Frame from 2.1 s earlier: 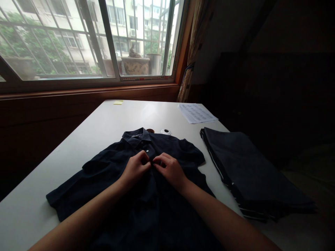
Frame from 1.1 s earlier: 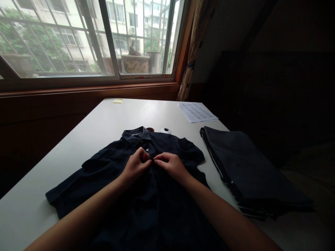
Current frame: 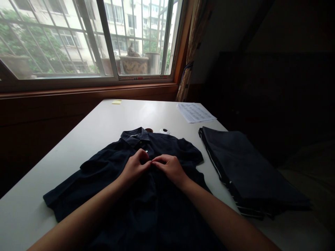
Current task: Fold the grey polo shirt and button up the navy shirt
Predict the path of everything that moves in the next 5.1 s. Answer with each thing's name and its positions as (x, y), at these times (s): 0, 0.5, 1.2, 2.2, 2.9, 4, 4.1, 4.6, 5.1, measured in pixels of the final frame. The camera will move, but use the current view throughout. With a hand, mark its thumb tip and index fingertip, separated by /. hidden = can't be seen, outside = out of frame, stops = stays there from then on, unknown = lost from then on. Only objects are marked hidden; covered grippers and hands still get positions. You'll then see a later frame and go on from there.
left hand: (151, 162)/(148, 160) (149, 162)/(148, 161) (150, 162)/(147, 161) (152, 160)/(147, 159) (152, 162)/(148, 158) (148, 155)/(144, 154) (147, 154)/(144, 154) (149, 156)/(146, 155) (140, 153)/(143, 149)
right hand: (154, 163)/(152, 162) (153, 164)/(152, 163) (155, 162)/(153, 161) (156, 160)/(154, 160) (155, 163)/(154, 161) (153, 174)/(155, 165) (152, 179)/(155, 167) (154, 193)/(155, 176) (162, 182)/(163, 173)

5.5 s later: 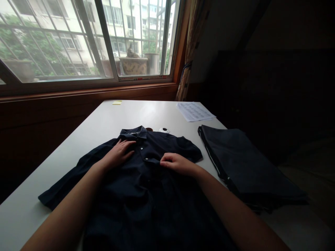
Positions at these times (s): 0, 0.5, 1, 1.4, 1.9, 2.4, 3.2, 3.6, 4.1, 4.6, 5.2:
left hand: (134, 152)/(136, 143) (125, 146)/(129, 139) (122, 145)/(126, 138) (124, 146)/(128, 145) (146, 167)/(152, 163) (146, 159)/(146, 161) (144, 157)/(144, 156) (142, 176)/(144, 176) (139, 177)/(141, 177) (142, 173)/(142, 176) (150, 170)/(150, 171)
right hand: (161, 164)/(161, 166) (159, 165)/(159, 165) (162, 180)/(161, 179) (165, 167)/(164, 167) (157, 184)/(157, 172) (169, 170)/(164, 168) (157, 164)/(154, 161) (157, 164)/(154, 162) stops

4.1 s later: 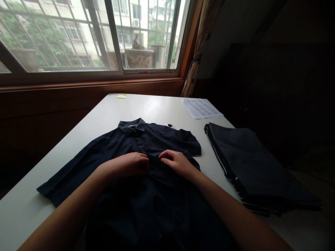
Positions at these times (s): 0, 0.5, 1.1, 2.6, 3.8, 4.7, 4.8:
left hand: (143, 172)/(146, 172) (146, 168)/(146, 171) (155, 165)/(154, 166) (155, 162)/(157, 164) (153, 162)/(154, 165) (152, 164)/(154, 164) (151, 166)/(153, 165)

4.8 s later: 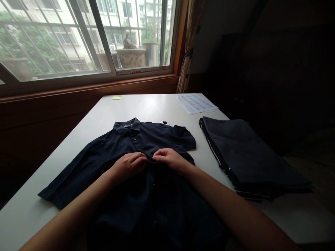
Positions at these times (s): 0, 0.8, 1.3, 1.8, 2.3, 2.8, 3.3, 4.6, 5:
left hand: (146, 164)/(148, 162) (142, 167)/(145, 166) (143, 166)/(146, 164) (146, 162)/(146, 162) (145, 161)/(146, 160) (146, 160)/(144, 157) (146, 159)/(143, 159) (146, 160)/(139, 159) (145, 159)/(135, 158)
right hand: (153, 158)/(153, 159) (150, 163)/(149, 161) (149, 162)/(146, 157) (148, 161)/(148, 158) (148, 161)/(147, 159) (149, 162)/(147, 160) (149, 162)/(147, 160) (149, 163)/(149, 162) (149, 163)/(148, 163)

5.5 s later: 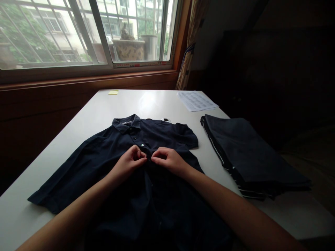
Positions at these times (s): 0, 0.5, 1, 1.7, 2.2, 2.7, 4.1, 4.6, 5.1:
left hand: (150, 158)/(138, 157) (150, 160)/(140, 158) (149, 159)/(141, 158) (147, 157)/(144, 156) (146, 162)/(150, 159) (139, 154)/(140, 144) (144, 161)/(147, 158) (145, 161)/(146, 161) (145, 161)/(146, 161)
right hand: (153, 160)/(152, 160) (151, 163)/(152, 162) (154, 158)/(154, 157) (156, 162)/(157, 161) (156, 159)/(154, 160) (160, 172)/(162, 164) (161, 153)/(162, 157) (163, 153)/(157, 151) (162, 151)/(157, 151)

